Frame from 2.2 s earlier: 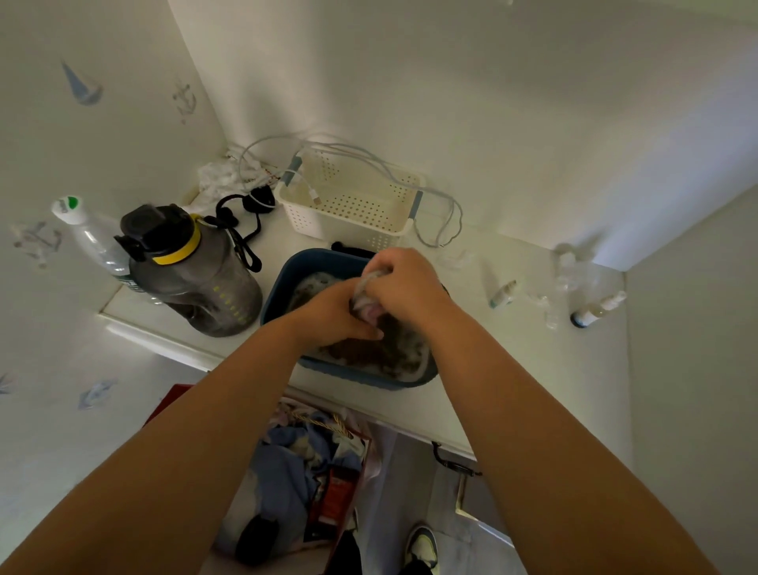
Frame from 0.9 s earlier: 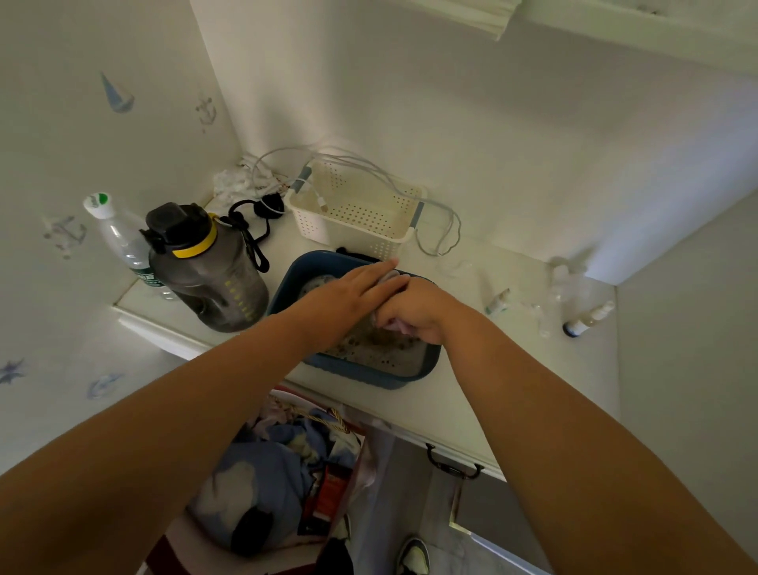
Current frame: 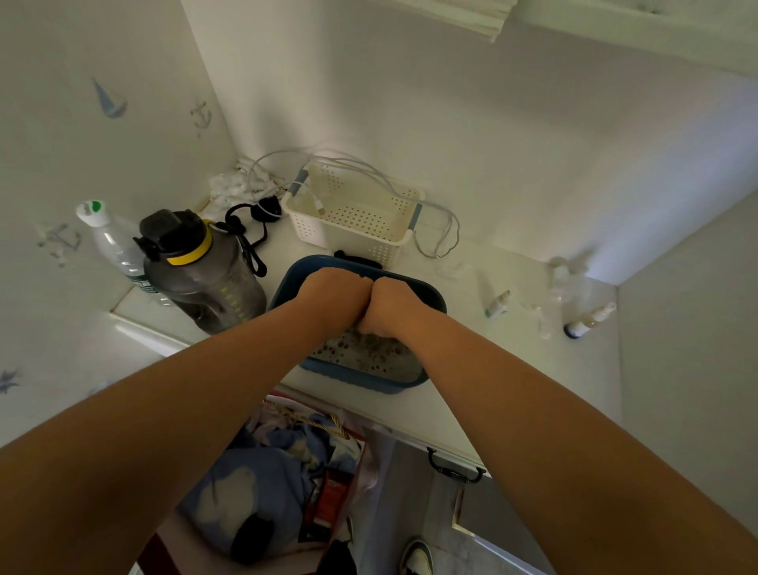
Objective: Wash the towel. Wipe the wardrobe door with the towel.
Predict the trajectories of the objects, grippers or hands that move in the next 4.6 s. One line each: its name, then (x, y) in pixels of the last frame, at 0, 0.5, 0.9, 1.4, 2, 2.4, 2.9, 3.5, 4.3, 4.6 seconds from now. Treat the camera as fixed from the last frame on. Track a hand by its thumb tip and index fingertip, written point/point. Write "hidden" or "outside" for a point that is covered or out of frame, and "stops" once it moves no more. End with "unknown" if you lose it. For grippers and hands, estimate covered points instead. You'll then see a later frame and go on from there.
pink and grey towel: (387, 314) (385, 304) (373, 322) (371, 313) (369, 304) (368, 298) (430, 318) hidden hidden hidden
left hand: (355, 299)/(359, 281) (352, 319)/(385, 285) (364, 309)/(396, 273) (365, 297)/(373, 281) (361, 305)/(367, 294) (361, 301)/(364, 286) (459, 323)/(450, 286) unknown
right hand: (357, 321)/(364, 302) (366, 328)/(361, 314) (367, 324)/(381, 311) (360, 323)/(367, 324) (369, 308)/(373, 312) (358, 318)/(364, 311) (417, 367)/(427, 364) unknown

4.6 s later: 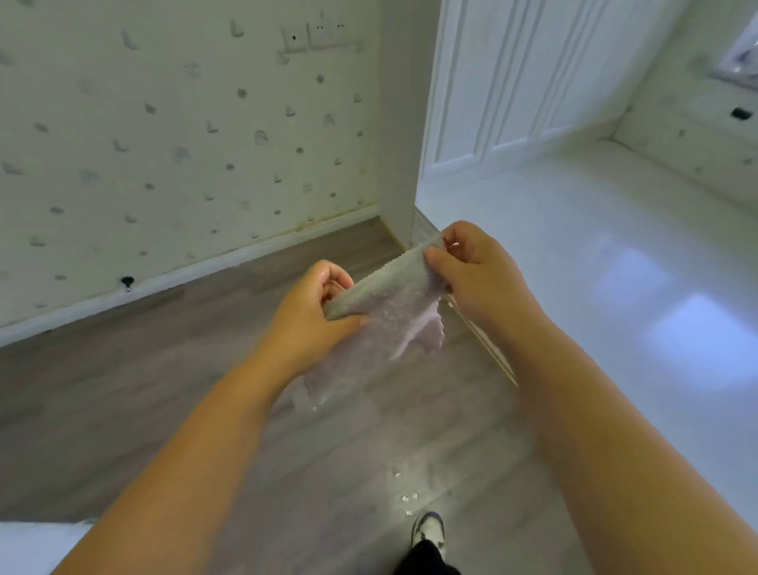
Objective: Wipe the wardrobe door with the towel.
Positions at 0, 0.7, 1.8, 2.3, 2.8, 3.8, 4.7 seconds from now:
pink and grey towel: (381, 320) (516, 85) outside outside outside outside outside
left hand: (368, 316)/(353, 293) (503, 104)/(515, 117) outside outside outside unknown
right hand: (426, 250)/(436, 261) (506, 92)/(509, 91) unknown

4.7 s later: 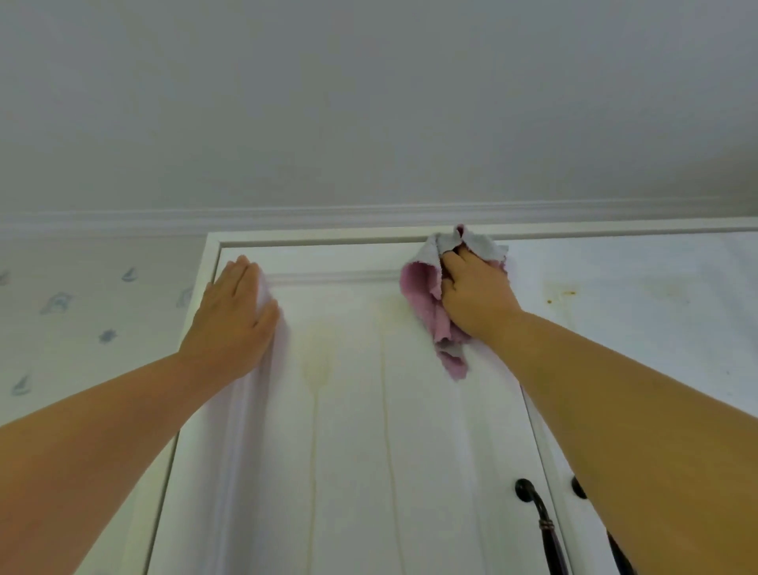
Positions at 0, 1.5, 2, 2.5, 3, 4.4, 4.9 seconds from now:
pink and grey towel: (444, 285) (340, 285) (432, 331) (459, 297) (469, 329) (260, 335) (367, 339)
left hand: (270, 299)/(254, 267) (263, 289)/(231, 249) (305, 286)/(293, 248) (348, 290)/(343, 267) (353, 285)/(348, 279) (180, 327)/(187, 337) (223, 377)/(210, 327)
right hand: (442, 272)/(433, 254) (336, 279)/(330, 259) (424, 321)/(416, 317) (441, 290)/(449, 261) (456, 326)/(446, 293) (243, 344)/(252, 287) (329, 332)/(355, 297)

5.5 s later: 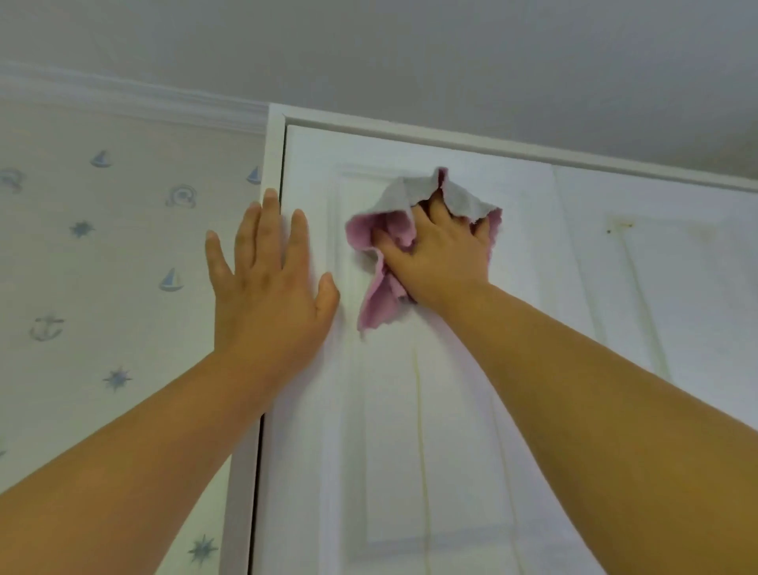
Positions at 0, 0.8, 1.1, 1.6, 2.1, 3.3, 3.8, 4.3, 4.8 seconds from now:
pink and grey towel: (415, 231) (489, 253) (498, 262) (522, 313) (413, 320) (364, 391) (355, 350) (352, 357) (343, 325)
left hand: (322, 274)/(293, 216) (328, 287)/(311, 228) (331, 290)/(311, 230) (330, 291)/(312, 232) (328, 288)/(311, 229) (312, 279)/(299, 263) (308, 290)/(298, 264) (298, 304)/(287, 261) (300, 365)/(273, 316)
right hand: (377, 227)/(396, 194) (457, 257)/(483, 218) (466, 261)/(491, 219) (480, 316)/(498, 280) (367, 319)/(406, 261) (374, 346)/(384, 342) (337, 369)/(339, 309) (342, 379)/(324, 315) (329, 344)/(341, 280)

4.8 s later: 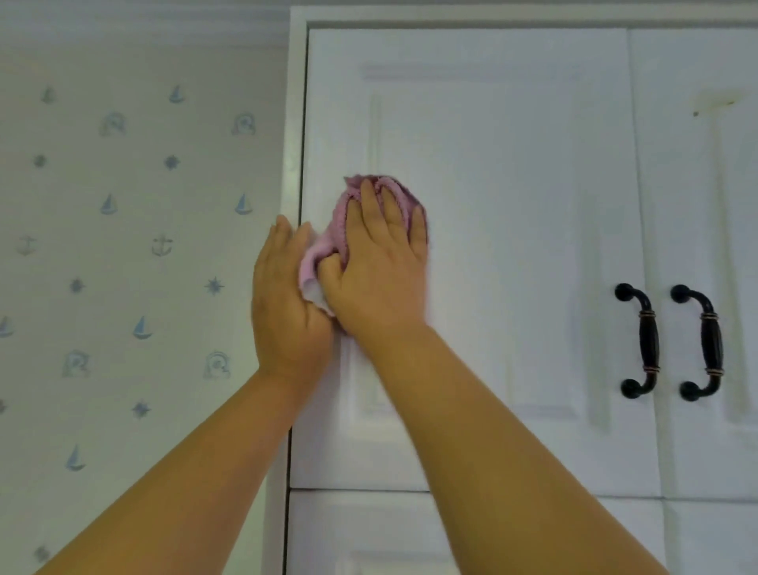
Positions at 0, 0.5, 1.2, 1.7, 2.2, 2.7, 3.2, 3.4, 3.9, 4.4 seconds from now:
pink and grey towel: (361, 231) (383, 382) (410, 391) (555, 401) (464, 410) (552, 459) (433, 470) (497, 469) (561, 478) (672, 567)
left hand: (320, 263)/(300, 223) (343, 317)/(312, 261) (339, 322)/(310, 263) (336, 323)/(309, 267) (342, 320)/(311, 264) (340, 329)/(308, 278) (343, 340)/(301, 292) (331, 371)/(273, 322) (371, 403)/(376, 354) (658, 338)/(649, 314)
right hand: (346, 247)/(361, 190) (380, 399)/(364, 350) (415, 408)/(403, 352) (562, 416)/(560, 354) (454, 431)/(445, 379) (560, 481)/(545, 441) (453, 474)/(436, 436) (498, 480)/(501, 431) (577, 491)/(566, 448) (692, 574)/(661, 532)

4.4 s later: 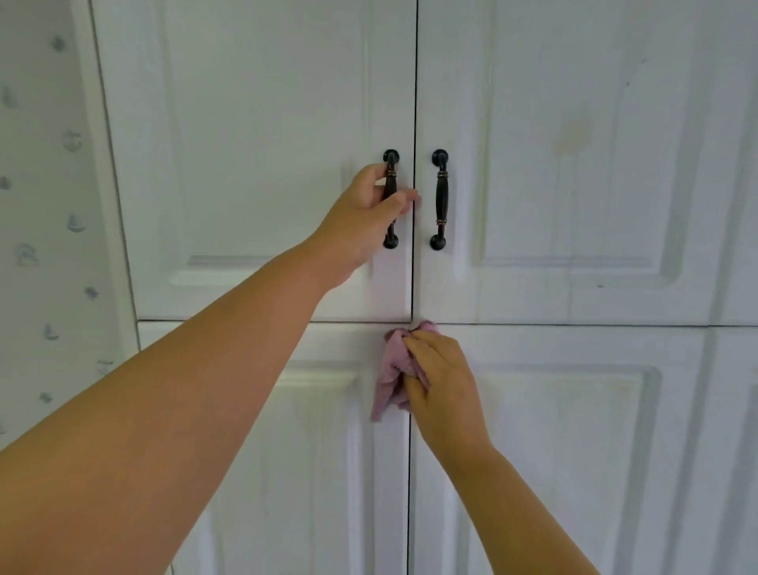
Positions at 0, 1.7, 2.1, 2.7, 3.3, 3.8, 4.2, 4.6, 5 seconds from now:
pink and grey towel: (398, 362) (118, 339) (92, 343) (24, 355) (111, 353) (204, 353) (393, 349) (448, 396) (457, 393)
white wardrobe door with black handle: (263, 107) outside outside outside outside outside (46, 31) (243, 58) (270, 84)
right hand: (410, 366)/(398, 342) (124, 319)/(98, 338) (100, 338)/(96, 332) (24, 368)/(27, 348) (127, 384)/(97, 381) (189, 362)/(203, 328) (387, 363)/(372, 334) (449, 441)/(422, 385) (461, 426)/(449, 372)

